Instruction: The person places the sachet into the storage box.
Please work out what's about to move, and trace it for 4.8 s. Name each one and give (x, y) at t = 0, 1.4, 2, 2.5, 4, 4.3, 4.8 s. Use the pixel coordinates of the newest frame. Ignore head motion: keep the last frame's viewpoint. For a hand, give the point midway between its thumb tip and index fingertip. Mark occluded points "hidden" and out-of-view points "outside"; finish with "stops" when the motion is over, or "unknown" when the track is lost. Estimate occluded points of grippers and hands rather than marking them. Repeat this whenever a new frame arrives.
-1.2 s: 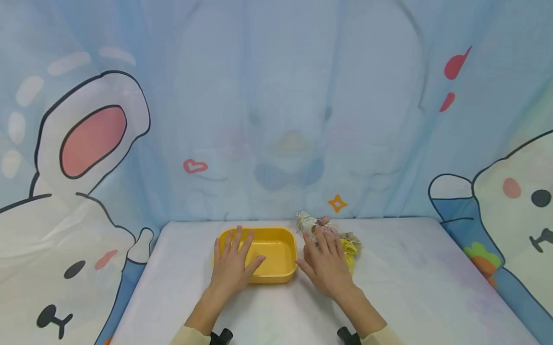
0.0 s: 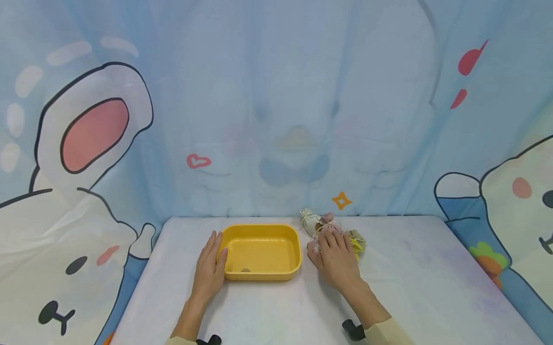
pink drawstring sachet: (314, 249) (314, 255) (310, 248) (308, 238) (261, 234) (252, 236) (243, 238)
right hand: (331, 239) (333, 247) (329, 241) (328, 233) (281, 229) (272, 232) (260, 233)

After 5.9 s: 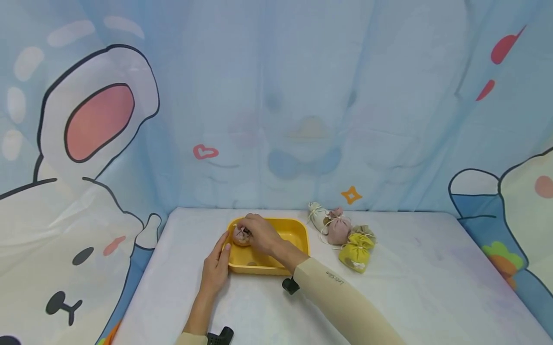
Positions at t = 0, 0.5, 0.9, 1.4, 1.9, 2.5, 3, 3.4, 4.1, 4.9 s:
right hand: (260, 228) (261, 221) (261, 221) (271, 222) (283, 217) (299, 211) (310, 209) (319, 206) (327, 207) (326, 208)

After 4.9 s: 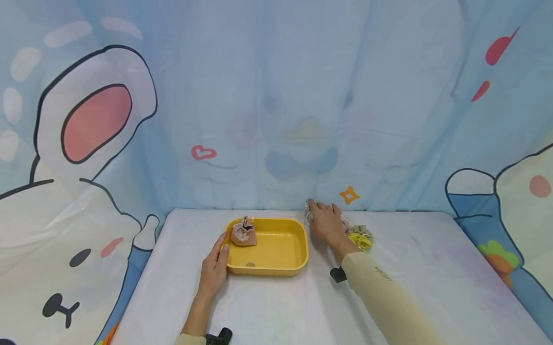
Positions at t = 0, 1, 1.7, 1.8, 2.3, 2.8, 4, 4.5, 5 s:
white drawstring sachet: (309, 214) (309, 214) (310, 212) (310, 211) (307, 206) (292, 207) (255, 242) (248, 246) (246, 250)
right hand: (324, 208) (326, 210) (325, 207) (324, 206) (320, 201) (305, 201) (269, 231) (264, 235) (261, 238)

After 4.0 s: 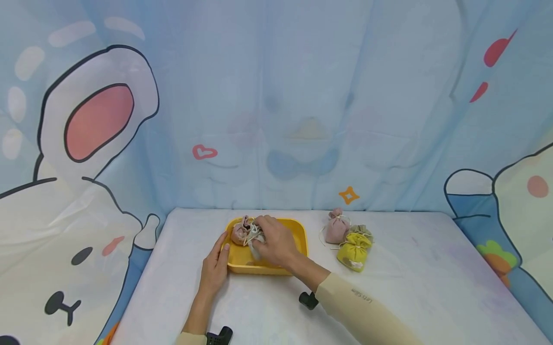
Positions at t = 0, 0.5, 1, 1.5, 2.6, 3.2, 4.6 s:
white drawstring sachet: (256, 241) (249, 245) stops
right hand: (270, 231) (264, 234) (261, 237) (262, 237) (275, 223) (289, 215) (328, 208)

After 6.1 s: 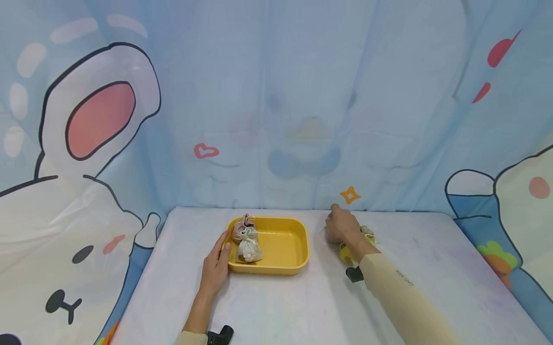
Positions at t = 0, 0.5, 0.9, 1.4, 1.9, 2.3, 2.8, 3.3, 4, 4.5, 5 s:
pink drawstring sachet: (331, 235) (332, 237) (331, 235) (324, 229) (317, 224) (311, 218) (309, 211) (295, 213) (285, 217) (276, 223) (269, 229)
right hand: (343, 214) (341, 212) (340, 212) (336, 207) (330, 202) (324, 199) (325, 192) (311, 194) (301, 199) (291, 205) (283, 212)

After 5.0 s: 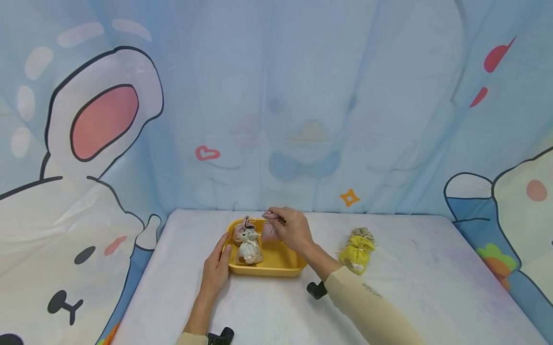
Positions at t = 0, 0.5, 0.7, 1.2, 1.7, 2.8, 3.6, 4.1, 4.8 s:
right hand: (284, 213) (280, 217) (280, 218) (283, 217) (287, 217) (308, 213) (328, 214) (341, 213) (362, 214)

